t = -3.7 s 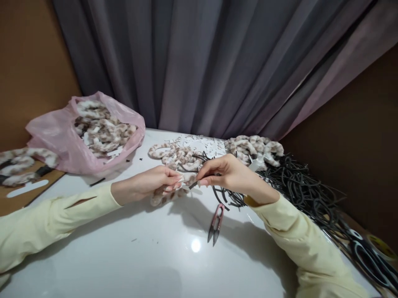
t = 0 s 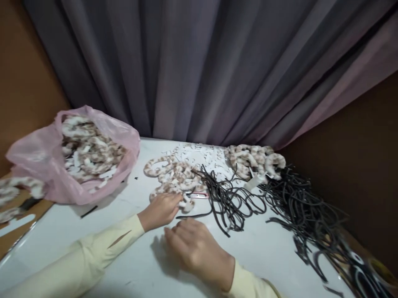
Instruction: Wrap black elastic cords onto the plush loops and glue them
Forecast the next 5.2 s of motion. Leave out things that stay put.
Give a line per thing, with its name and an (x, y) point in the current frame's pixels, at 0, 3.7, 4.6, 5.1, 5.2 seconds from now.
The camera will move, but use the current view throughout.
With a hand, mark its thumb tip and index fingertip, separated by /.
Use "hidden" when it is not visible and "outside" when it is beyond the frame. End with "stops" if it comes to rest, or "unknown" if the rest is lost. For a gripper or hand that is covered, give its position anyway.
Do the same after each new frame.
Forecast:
brown and white plush loop: (173, 200) (182, 201) (171, 195) (172, 203) (171, 205)
black elastic cord: (195, 215) (195, 215) (183, 219) (191, 192) (190, 198)
left hand: (174, 204)/(181, 202) (175, 207)/(185, 201) (179, 200)/(181, 202) (185, 196)/(183, 198) (184, 198)/(183, 200)

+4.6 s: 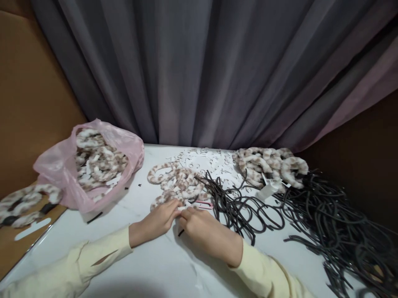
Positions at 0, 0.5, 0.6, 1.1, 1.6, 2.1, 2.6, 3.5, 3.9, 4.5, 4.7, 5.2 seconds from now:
brown and white plush loop: (171, 205) (170, 214) (169, 216) (166, 219) (167, 218) (169, 210) (168, 210) (164, 206) (161, 208) (171, 202) (174, 209) (184, 221)
black elastic cord: (182, 232) (191, 202) (190, 208) (181, 206) (182, 209) (183, 211) (185, 215) (177, 199) (177, 200) (175, 208) (175, 215) (181, 216)
left hand: (179, 210)/(182, 213) (183, 208)/(183, 209) (183, 209)/(183, 211) (182, 208)/(177, 216) (181, 202)/(179, 218) (184, 217)/(181, 215) (179, 223)/(177, 228) (174, 200)/(170, 200) (170, 202)/(167, 195) (167, 203)/(166, 204) (163, 212)/(168, 215) (166, 226)/(180, 233)
right hand: (187, 226)/(183, 226) (192, 208)/(190, 211) (190, 212)/(188, 215) (183, 210)/(180, 215) (184, 212)/(180, 219) (184, 212)/(182, 219) (188, 205)/(182, 210) (187, 207)/(172, 205) (176, 203)/(176, 194) (180, 217)/(184, 228) (183, 226)/(186, 237) (182, 205)/(182, 216)

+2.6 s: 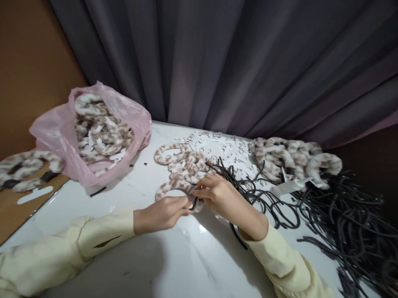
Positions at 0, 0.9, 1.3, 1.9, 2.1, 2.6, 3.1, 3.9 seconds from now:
brown and white plush loop: (177, 195) (173, 190) (170, 192) (180, 187) (183, 194) (194, 209) (191, 202) (169, 196)
black elastic cord: (195, 202) (188, 185) (188, 185) (185, 194) (185, 201) (192, 203) (197, 189) (184, 175)
left hand: (188, 209)/(185, 214) (185, 185)/(180, 184) (180, 187)/(177, 179) (176, 187)/(175, 188) (171, 195)/(177, 200) (175, 212)/(190, 221) (184, 206)/(186, 209) (180, 175)/(181, 176)
right hand: (199, 192)/(192, 197) (200, 195)/(183, 191) (188, 189)/(187, 179) (191, 204)/(196, 217) (194, 214)/(197, 227) (194, 192)/(192, 203) (204, 174)/(202, 174) (186, 191)/(184, 171)

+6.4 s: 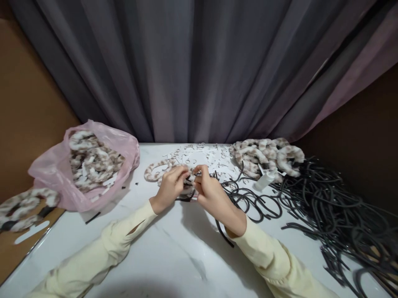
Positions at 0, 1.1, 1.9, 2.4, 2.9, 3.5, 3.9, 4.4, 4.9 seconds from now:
brown and white plush loop: (187, 186) (182, 193) (182, 195) (181, 197) (185, 198) (187, 199) (181, 195) (179, 184) (183, 181)
black elastic cord: (188, 183) (188, 190) (183, 184) (188, 191) (187, 194) (189, 194) (184, 180) (178, 175) (182, 177)
left hand: (187, 173)/(190, 176) (187, 171)/(183, 177) (185, 170)/(183, 174) (186, 176)/(186, 179) (189, 176)/(187, 182) (191, 177)/(190, 179) (185, 170)/(183, 175) (180, 170)/(177, 172) (184, 169)/(181, 171)
right hand: (201, 190)/(193, 175) (198, 180)/(190, 177) (184, 189)/(186, 199) (200, 188)/(195, 191) (202, 180)/(194, 181) (190, 177)/(190, 185) (192, 181)/(190, 184) (180, 191)/(178, 175) (184, 180)/(182, 186)

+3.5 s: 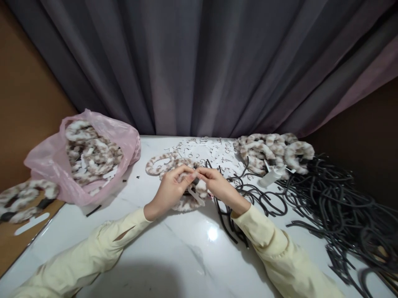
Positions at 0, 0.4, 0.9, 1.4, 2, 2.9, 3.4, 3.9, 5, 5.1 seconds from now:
brown and white plush loop: (191, 195) (185, 191) (182, 179) (187, 176) (191, 181) (187, 178) (190, 180) (194, 184) (193, 190) (190, 187)
black elastic cord: (193, 190) (189, 175) (181, 170) (186, 171) (191, 181) (188, 182) (189, 179) (191, 179) (192, 185) (188, 182)
left hand: (196, 172)/(195, 175) (189, 165)/(186, 170) (184, 165)/(180, 166) (189, 164)/(185, 166) (193, 169)/(190, 173) (185, 170)/(189, 173) (187, 171)/(189, 174) (189, 171)/(189, 176) (191, 174)/(193, 180) (188, 171)/(189, 176)
right hand: (194, 172)/(193, 180) (196, 176)/(194, 180) (183, 186)/(181, 170) (187, 175)/(185, 181) (193, 180)/(191, 190) (190, 184)/(185, 189) (201, 183)/(191, 182) (193, 173)/(197, 178) (191, 177)/(192, 180) (194, 172)/(194, 172)

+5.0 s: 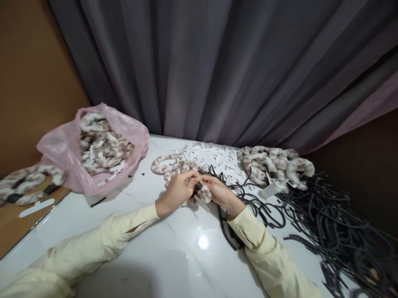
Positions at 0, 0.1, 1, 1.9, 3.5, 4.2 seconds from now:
brown and white plush loop: (198, 193) (195, 189) (195, 180) (192, 197) (195, 178) (200, 184)
black elastic cord: (197, 188) (194, 184) (195, 176) (191, 191) (201, 182) (203, 191)
left hand: (198, 177)/(200, 183) (195, 173)/(196, 178) (194, 170)/(193, 175) (186, 184)/(187, 192) (197, 164)/(196, 169) (202, 174)/(203, 179)
right hand: (197, 179)/(197, 183) (201, 175)/(200, 175) (189, 182)/(190, 192) (198, 186)/(194, 191) (203, 180)/(195, 177) (206, 184)/(209, 190)

